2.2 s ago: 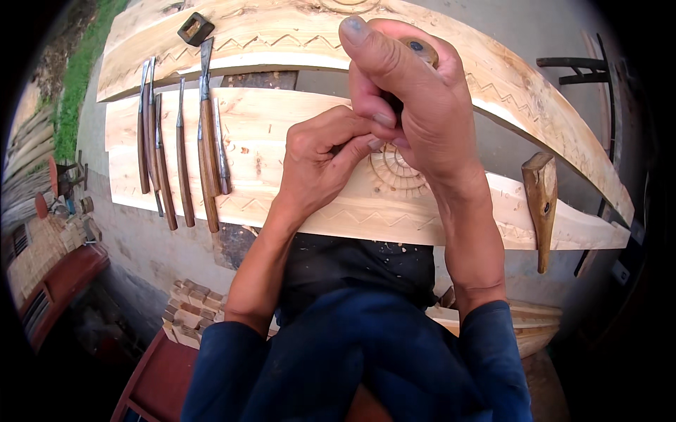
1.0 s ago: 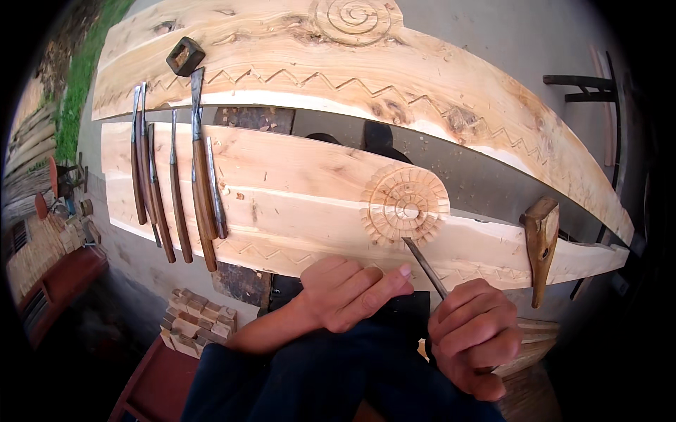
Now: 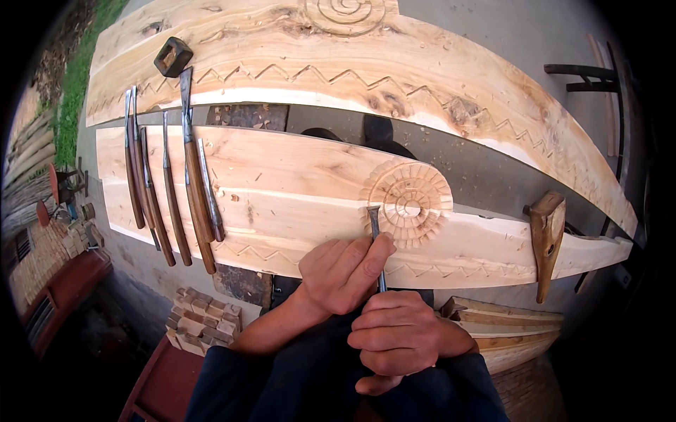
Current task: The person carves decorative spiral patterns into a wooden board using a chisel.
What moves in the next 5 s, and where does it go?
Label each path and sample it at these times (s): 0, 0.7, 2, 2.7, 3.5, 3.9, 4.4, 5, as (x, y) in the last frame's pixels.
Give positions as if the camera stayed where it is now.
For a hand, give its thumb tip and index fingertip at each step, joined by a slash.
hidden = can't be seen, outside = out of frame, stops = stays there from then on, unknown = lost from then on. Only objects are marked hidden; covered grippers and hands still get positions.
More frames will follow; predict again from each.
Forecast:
wood-handled carving chisel: (382, 287) (369, 284) (386, 284) (433, 316) (440, 328) (464, 352) (435, 315) (380, 280)
left hand: (376, 253)/(386, 232) (370, 259)/(386, 231) (378, 263)/(392, 240) (416, 302)/(431, 287) (409, 306)/(415, 289) (383, 273)/(381, 259) (410, 282)/(413, 260) (386, 247)/(389, 226)
right hand: (351, 387)/(373, 351) (328, 364)/(358, 346) (359, 371)/(386, 349) (444, 400)/(441, 378) (536, 382)/(475, 361) (511, 391)/(494, 371) outside/(427, 376) (328, 380)/(368, 345)

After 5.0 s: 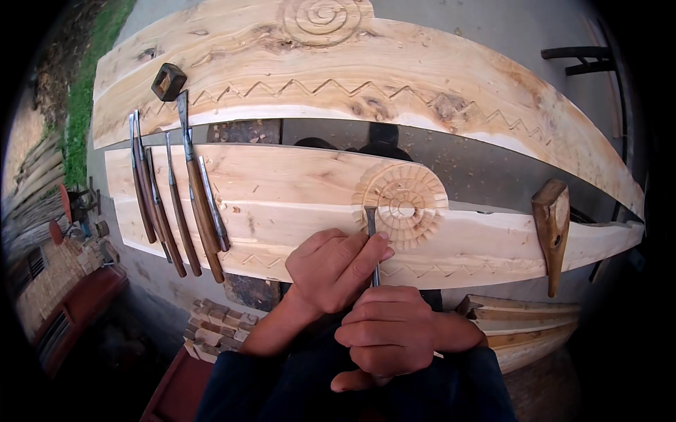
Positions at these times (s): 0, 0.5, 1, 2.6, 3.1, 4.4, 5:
wood-handled carving chisel: (376, 282) (370, 279) (368, 280) (360, 274) (355, 274) (350, 266) (355, 265)
left hand: (384, 249)/(383, 228) (377, 249)/(377, 227) (376, 251)/(377, 229) (368, 253)/(375, 228) (377, 243)/(370, 223) (371, 239)/(368, 221) (367, 247)/(370, 220)
right hand: (326, 380)/(367, 346) (318, 374)/(359, 347) (314, 373)/(354, 348) (304, 339)/(343, 333) (286, 348)/(331, 340) (281, 328)/(318, 326) (285, 326)/(330, 326)

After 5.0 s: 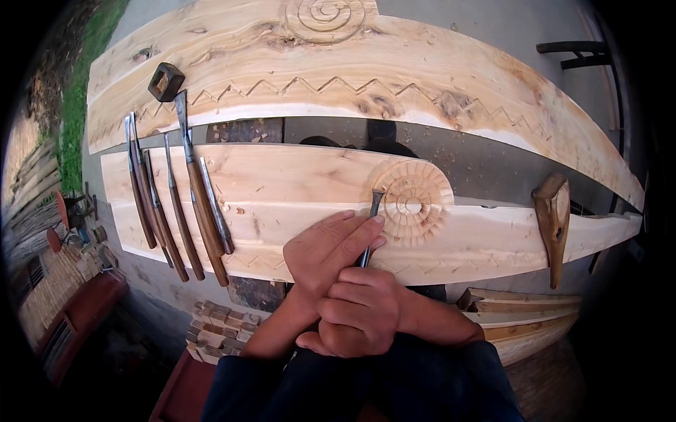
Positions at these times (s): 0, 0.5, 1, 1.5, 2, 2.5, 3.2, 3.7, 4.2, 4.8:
wood-handled carving chisel: (363, 264) (357, 259) (474, 215) (430, 198) (422, 191) (426, 187) (431, 173) (419, 176) (464, 194) (470, 173)
left hand: (373, 244)/(377, 218) (369, 240)/(373, 215) (362, 205)/(360, 180) (337, 192)/(338, 143) (340, 187)/(338, 140) (311, 184)/(306, 138) (334, 185)/(332, 133) (340, 183)/(337, 129) (317, 195)/(314, 163) (399, 247)/(378, 228)
right hand: (295, 328)/(341, 325) (284, 326)/(325, 322) (629, 248)/(542, 246) (616, 131)/(510, 194) (593, 121)/(496, 188) (580, 112)/(498, 181) (562, 86)/(499, 157) (541, 64)/(480, 149) (620, 128)/(547, 192) (615, 146)/(548, 188)

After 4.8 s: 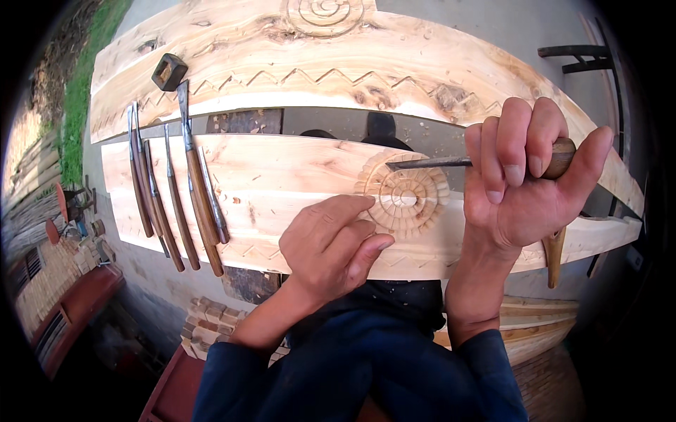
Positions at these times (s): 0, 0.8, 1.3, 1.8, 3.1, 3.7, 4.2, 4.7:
wood-handled carving chisel: (465, 161) (447, 159) (445, 160) (440, 157) (350, 253) (351, 256) (354, 253) (347, 244)
left hand: (394, 239)/(373, 219) (449, 265)/(434, 196) (448, 262)/(435, 195) (449, 263)/(437, 197) (379, 228)/(359, 196) (375, 236)/(361, 200) (379, 229)/(364, 199) (373, 225)/(362, 195)
right hand: (610, 135)/(543, 176) (590, 116)/(524, 165) (588, 115)/(524, 166) (580, 102)/(515, 153) (293, 345)/(334, 323) (289, 348)/(336, 323) (295, 349)/(331, 321) (278, 340)/(319, 314)

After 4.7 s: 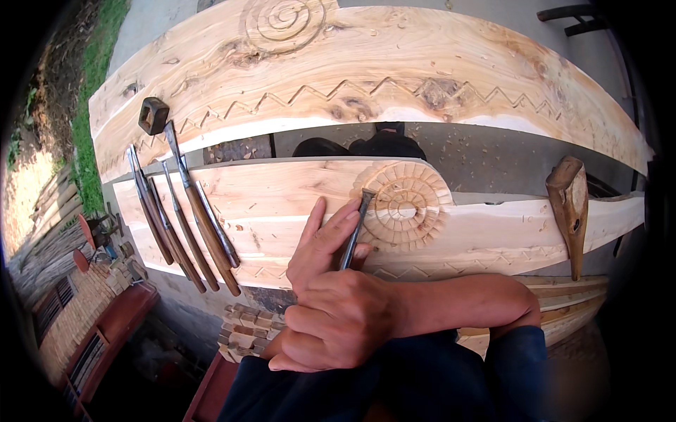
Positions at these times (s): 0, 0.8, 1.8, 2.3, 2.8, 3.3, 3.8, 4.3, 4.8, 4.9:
wood-handled carving chisel: (344, 266) (341, 264) (324, 266) (325, 264) (330, 265) (339, 262) (340, 259) (333, 250) (342, 245) (337, 240)
left hand: (373, 240)/(357, 212) (369, 244)/(356, 213) (356, 254)/(345, 212) (357, 250)/(348, 213) (361, 249)/(350, 210) (366, 242)/(355, 209) (371, 242)/(358, 210) (360, 236)/(351, 202) (355, 231)/(354, 199) (355, 233)/(352, 200)
right hand: (284, 359)/(320, 336) (278, 349)/(314, 328) (274, 346)/(298, 324) (274, 354)/(299, 326) (277, 357)/(304, 330) (277, 349)/(308, 325) (274, 345)/(307, 321) (267, 342)/(296, 316) (275, 325)/(304, 309) (268, 320)/(298, 307)

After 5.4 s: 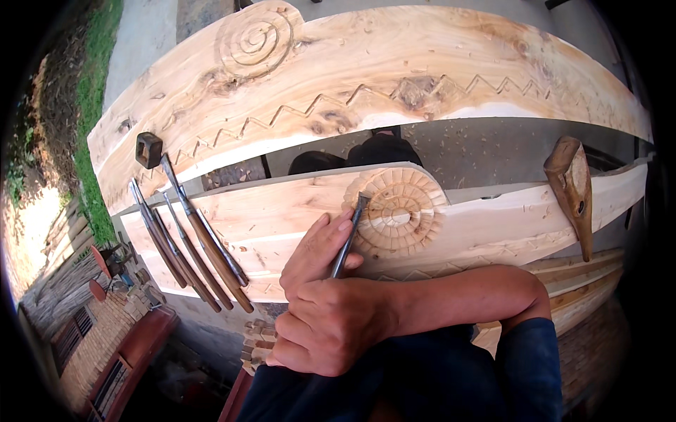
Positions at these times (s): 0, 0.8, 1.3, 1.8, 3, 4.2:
left hand: (368, 255)/(347, 220) (366, 249)/(350, 218) (365, 247)/(349, 216) (366, 247)/(351, 216) (374, 258)/(351, 219) (372, 238)/(356, 211)

